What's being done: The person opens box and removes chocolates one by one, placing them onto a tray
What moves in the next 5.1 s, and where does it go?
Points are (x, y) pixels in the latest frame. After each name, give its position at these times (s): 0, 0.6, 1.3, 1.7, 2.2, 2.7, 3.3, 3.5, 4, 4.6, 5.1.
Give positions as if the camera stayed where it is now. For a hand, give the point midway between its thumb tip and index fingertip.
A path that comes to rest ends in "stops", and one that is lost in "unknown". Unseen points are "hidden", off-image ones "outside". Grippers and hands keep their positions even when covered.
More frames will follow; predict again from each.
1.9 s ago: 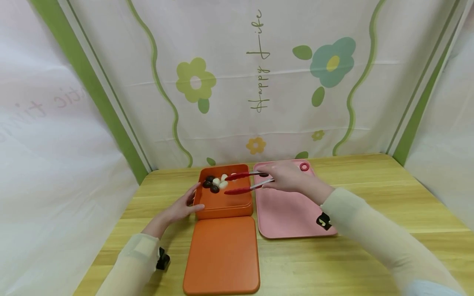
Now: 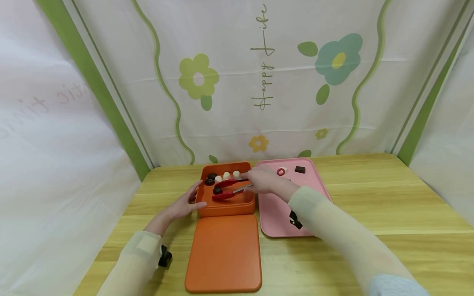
red-tipped metal tongs: (243, 184) (245, 184) (261, 176) (279, 173) (305, 176) (326, 179) (341, 179) (341, 180) (340, 182) (339, 182) (332, 170)
oval dark chocolate: (218, 191) (219, 190) (231, 178) (247, 174) (270, 175) (289, 176) (306, 177) (307, 178) (306, 181) stops
right hand: (242, 187) (244, 186) (260, 179) (283, 176) (311, 178) (333, 183) (348, 182) (348, 182) (344, 185) (344, 185) (336, 173)

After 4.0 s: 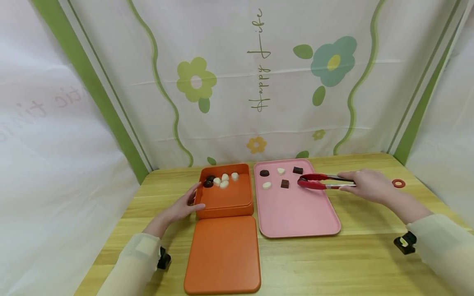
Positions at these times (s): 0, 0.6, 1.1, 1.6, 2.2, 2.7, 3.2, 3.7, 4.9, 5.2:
red-tipped metal tongs: (336, 182) (336, 182) (328, 170) (305, 167) (275, 170) (258, 177) (250, 176) (248, 177) (247, 180) (246, 181)
right hand: (341, 185) (341, 185) (332, 173) (308, 168) (277, 172) (260, 180) (252, 180) (250, 181) (249, 184) (249, 185)

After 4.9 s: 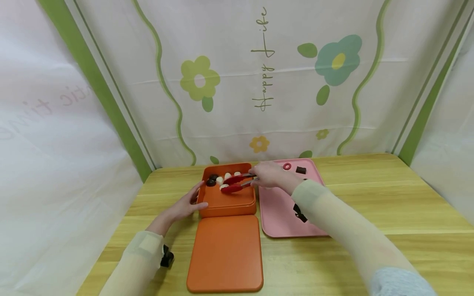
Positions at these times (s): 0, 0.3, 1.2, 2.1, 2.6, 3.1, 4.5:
red-tipped metal tongs: (250, 179) (249, 180) (260, 176) (295, 182) (310, 186) (313, 195) (305, 183)
oval white chocolate: (224, 187) (223, 187) (225, 179) (254, 184) (270, 185) (273, 196) (274, 201)
right hand: (252, 183) (252, 184) (261, 180) (299, 184) (316, 189) (317, 198) (310, 187)

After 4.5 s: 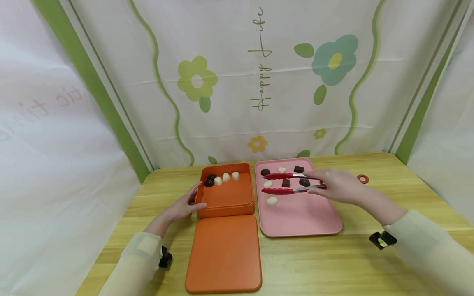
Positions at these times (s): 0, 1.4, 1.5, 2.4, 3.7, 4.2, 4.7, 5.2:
red-tipped metal tongs: (303, 183) (258, 172) (257, 171) (256, 164) (255, 167) (254, 169) (256, 166) (267, 160)
white chocolate piece: (236, 175) (236, 175) (236, 175) (236, 175) (233, 177) (232, 180) (230, 175) (235, 165)
right hand: (307, 186) (260, 174) (259, 173) (256, 165) (257, 169) (255, 172) (256, 169) (269, 162)

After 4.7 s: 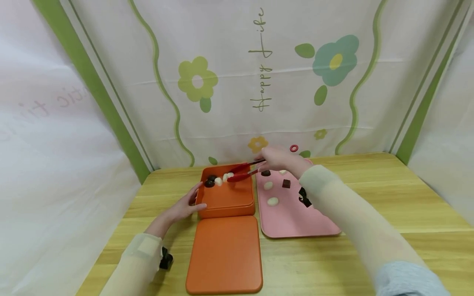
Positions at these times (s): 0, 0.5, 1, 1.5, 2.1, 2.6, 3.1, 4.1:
red-tipped metal tongs: (256, 166) (267, 160) (287, 162) (303, 171) (323, 189) (328, 196) (328, 197) (303, 180)
white chocolate piece: (230, 176) (235, 166) (251, 164) (265, 171) (284, 188) (289, 197) stops
right hand: (257, 169) (269, 163) (290, 163) (309, 172) (329, 192) (332, 200) (332, 200) (308, 183)

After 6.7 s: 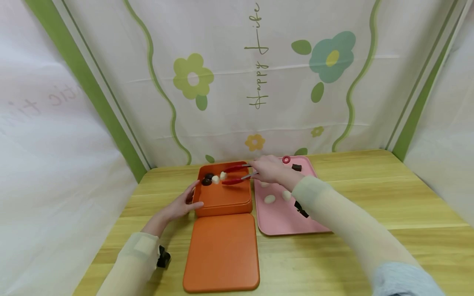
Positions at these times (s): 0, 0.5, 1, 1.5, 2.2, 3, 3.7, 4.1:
red-tipped metal tongs: (250, 171) (248, 169) (248, 171) (245, 174) (246, 172) (258, 171) (290, 168) (311, 172)
white chocolate piece: (223, 176) (223, 176) (223, 178) (223, 180) (222, 177) (227, 176) (255, 169) (272, 172)
right hand: (250, 174) (250, 173) (249, 176) (246, 177) (248, 174) (261, 172) (295, 169) (316, 174)

